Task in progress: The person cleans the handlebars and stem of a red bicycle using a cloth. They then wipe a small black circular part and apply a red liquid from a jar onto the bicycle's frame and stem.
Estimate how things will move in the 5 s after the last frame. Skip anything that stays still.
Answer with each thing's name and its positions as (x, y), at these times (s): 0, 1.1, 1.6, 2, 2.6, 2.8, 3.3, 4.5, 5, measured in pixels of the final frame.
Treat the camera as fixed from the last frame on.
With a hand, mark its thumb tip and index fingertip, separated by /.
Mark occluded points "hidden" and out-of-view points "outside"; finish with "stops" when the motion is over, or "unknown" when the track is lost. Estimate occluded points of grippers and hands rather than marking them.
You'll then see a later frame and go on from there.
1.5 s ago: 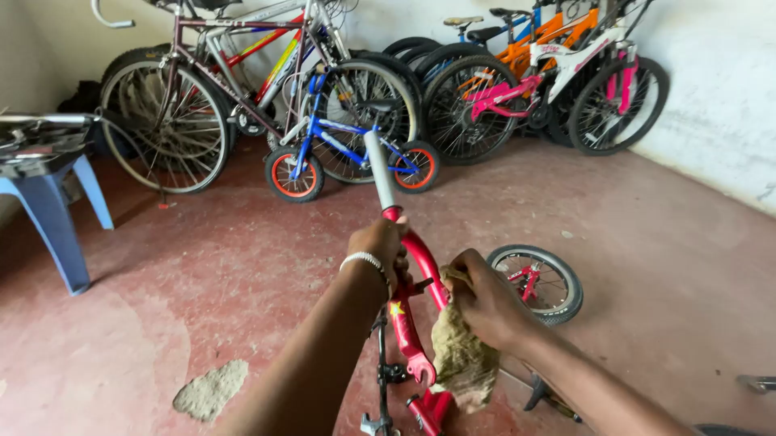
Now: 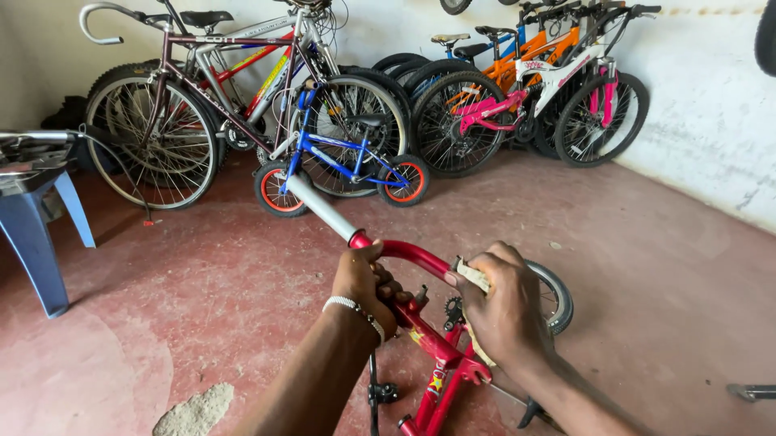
red bicycle fork with silver steerer tube: (378, 249) (391, 267) (397, 271) (375, 259) (400, 259) (392, 245) (385, 241) (364, 244) (328, 240)
dirty beige cloth: (473, 281) (439, 312) (441, 381) (448, 419) (406, 406) (422, 386) (380, 366) (435, 388) (477, 339)
left hand: (382, 247)/(373, 271) (380, 251)/(379, 266) (393, 253)/(391, 260) (392, 245)/(387, 274) (402, 245)/(384, 268) (392, 237)/(390, 248) (383, 233)/(376, 252) (356, 232)/(361, 254) (321, 231)/(324, 247)
right hand: (452, 273)/(465, 282) (443, 277)/(432, 306) (424, 307)/(424, 311) (424, 314)/(438, 316) (403, 337)/(396, 323) (415, 328)/(423, 312) (402, 308)/(409, 296) (403, 348)/(444, 352) (476, 284)/(488, 305)

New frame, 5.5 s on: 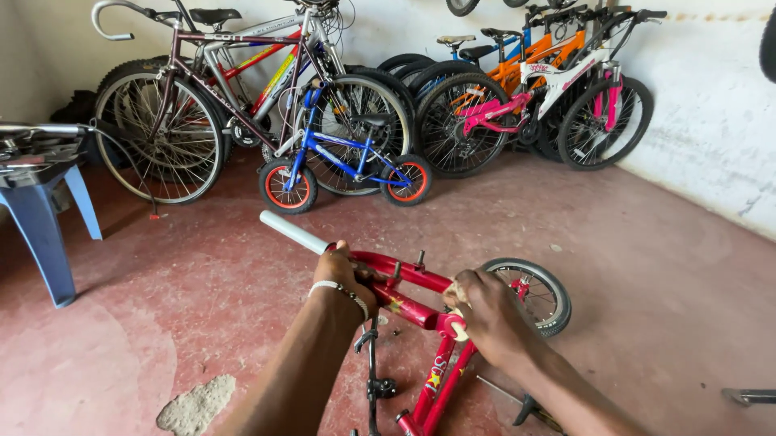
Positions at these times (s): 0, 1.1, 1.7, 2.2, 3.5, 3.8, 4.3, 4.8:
red bicycle fork with silver steerer tube: (358, 259) (392, 237) (448, 250) (399, 246) (384, 264) (386, 263) (385, 262) (391, 265)
dirty beige cloth: (457, 317) (468, 315) (480, 306) (450, 334) (456, 322) (449, 324) (451, 331) (447, 369)
left hand: (346, 243)/(350, 261) (382, 226)/(377, 254) (446, 245)/(417, 276) (393, 236)/(395, 255) (374, 247)/(371, 259) (377, 246)/(371, 257) (376, 249)/(373, 258) (384, 246)/(380, 260)
right hand: (460, 313)/(457, 304) (453, 252)/(450, 243) (456, 237)/(438, 263) (448, 267)/(447, 332) (446, 276)/(465, 309) (435, 301)/(427, 284) (432, 292)/(429, 285) (439, 325)/(439, 319)

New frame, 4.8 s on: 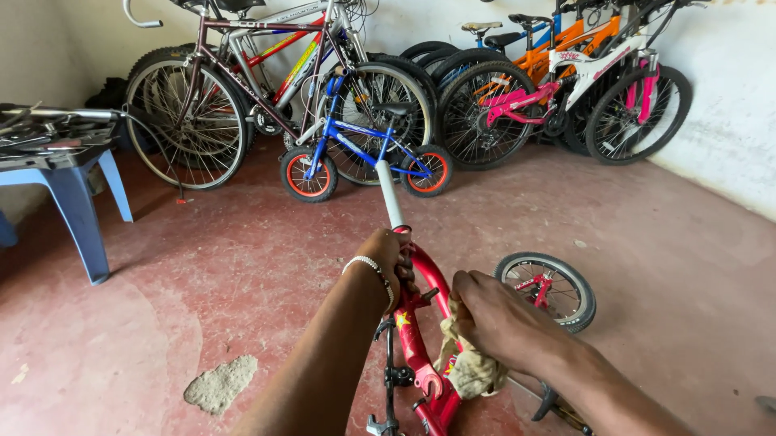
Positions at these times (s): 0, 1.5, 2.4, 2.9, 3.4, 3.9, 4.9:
red bicycle fork with silver steerer tube: (415, 254) (443, 240) (447, 242) (421, 255) (423, 276) (428, 282) (405, 245)
dirty beige cloth: (470, 361) (472, 354) (490, 355) (473, 363) (465, 381) (507, 411) (424, 358)
left hand: (408, 235)/(404, 248) (439, 228)/(440, 249) (456, 237)/(450, 256) (414, 239)/(405, 252) (423, 256)/(417, 262) (419, 243)/(426, 265) (399, 230)/(396, 255)
right hand: (464, 316)/(464, 310) (472, 317)/(480, 315) (490, 285)/(500, 297) (463, 286)/(458, 276) (467, 287)/(449, 297) (450, 290)/(457, 298) (426, 320)/(426, 298)

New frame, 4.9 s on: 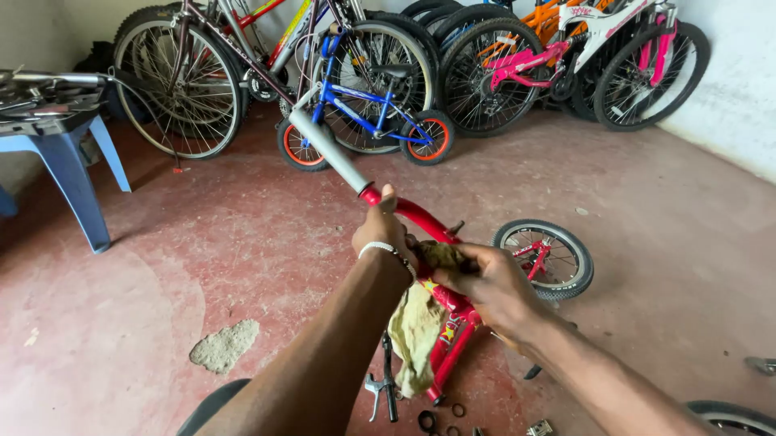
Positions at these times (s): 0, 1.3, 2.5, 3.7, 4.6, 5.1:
red bicycle fork with silver steerer tube: (400, 207) (423, 208) (377, 208) (403, 199) (471, 249) (472, 259)
dirty beige cloth: (417, 317) (473, 313) (424, 234) (580, 220) (492, 269) (520, 283)
left hand: (393, 192)/(391, 218) (473, 218)/(456, 226) (400, 203)/(397, 210) (429, 205)/(416, 212) (471, 278)/(473, 278) (460, 293)/(465, 284)
right hand: (419, 280)/(420, 258) (458, 247)/(450, 208) (497, 297)/(484, 292) (576, 194)/(582, 204) (494, 226)/(501, 252) (513, 244)/(504, 217)

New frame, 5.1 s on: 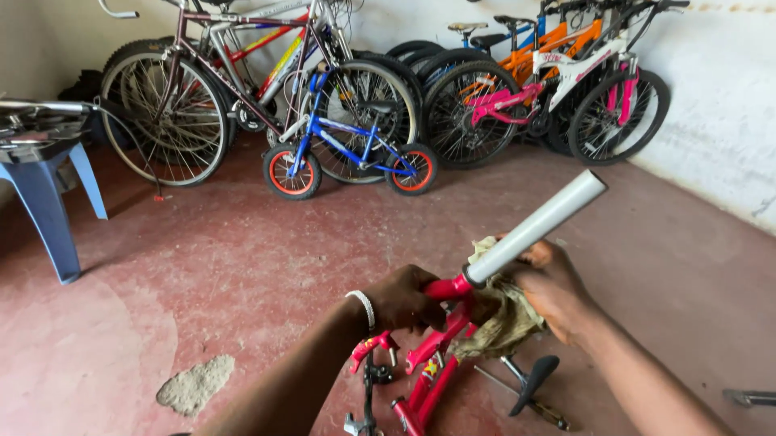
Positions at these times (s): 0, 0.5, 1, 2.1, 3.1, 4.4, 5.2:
red bicycle fork with silver steerer tube: (453, 288) (445, 287) (455, 309) (461, 321) (449, 318) (473, 304) (454, 286)
dirty beige cloth: (500, 312) (506, 337) (479, 354) (482, 370) (483, 366) (504, 358) (509, 337)
left hand: (442, 323)/(446, 313) (433, 322)/(435, 313) (440, 335)/(440, 343) (453, 347)/(454, 361) (436, 353)/(435, 346) (464, 344)/(454, 340) (474, 306)/(464, 314)
right hand: (491, 273)/(483, 247) (497, 300)/(494, 284) (468, 294)/(459, 287) (465, 286)/(488, 311) (474, 319)/(456, 286) (487, 298)/(482, 283) (498, 285)/(496, 279)

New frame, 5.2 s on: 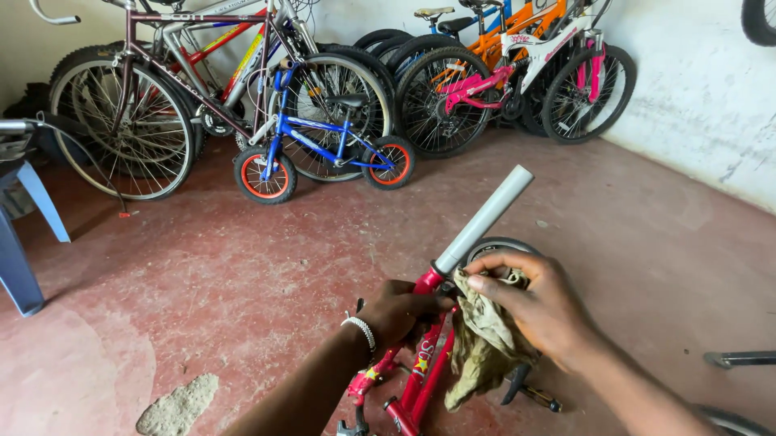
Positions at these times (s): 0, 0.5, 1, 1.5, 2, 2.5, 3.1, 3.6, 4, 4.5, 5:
red bicycle fork with silver steerer tube: (428, 283) (433, 290) (442, 296) (439, 299) (426, 293) (422, 301) (422, 306) (420, 284) (403, 283) (386, 283) (382, 304)
dirty beige cloth: (485, 333) (454, 349) (471, 359) (472, 347) (458, 342) (507, 329) (471, 357) (484, 356) (505, 328) (504, 342) (519, 332)
left hand: (450, 303)/(440, 312) (446, 315)/(436, 324) (451, 328)/(448, 335) (449, 321)/(435, 338) (432, 309)/(427, 324) (448, 323)/(430, 337) (443, 328)/(423, 341) (444, 307)/(432, 321) (419, 300)/(421, 315) (407, 296)/(397, 303) (390, 316)/(377, 325)
right hand: (469, 280)/(467, 274) (451, 273)/(467, 289) (467, 266)/(478, 297) (457, 267)/(463, 266) (445, 294)/(429, 263) (478, 281)/(471, 257) (440, 307)/(444, 296) (442, 279)/(458, 298) (503, 294)/(504, 275) (504, 277)/(505, 258) (490, 264)/(508, 282)

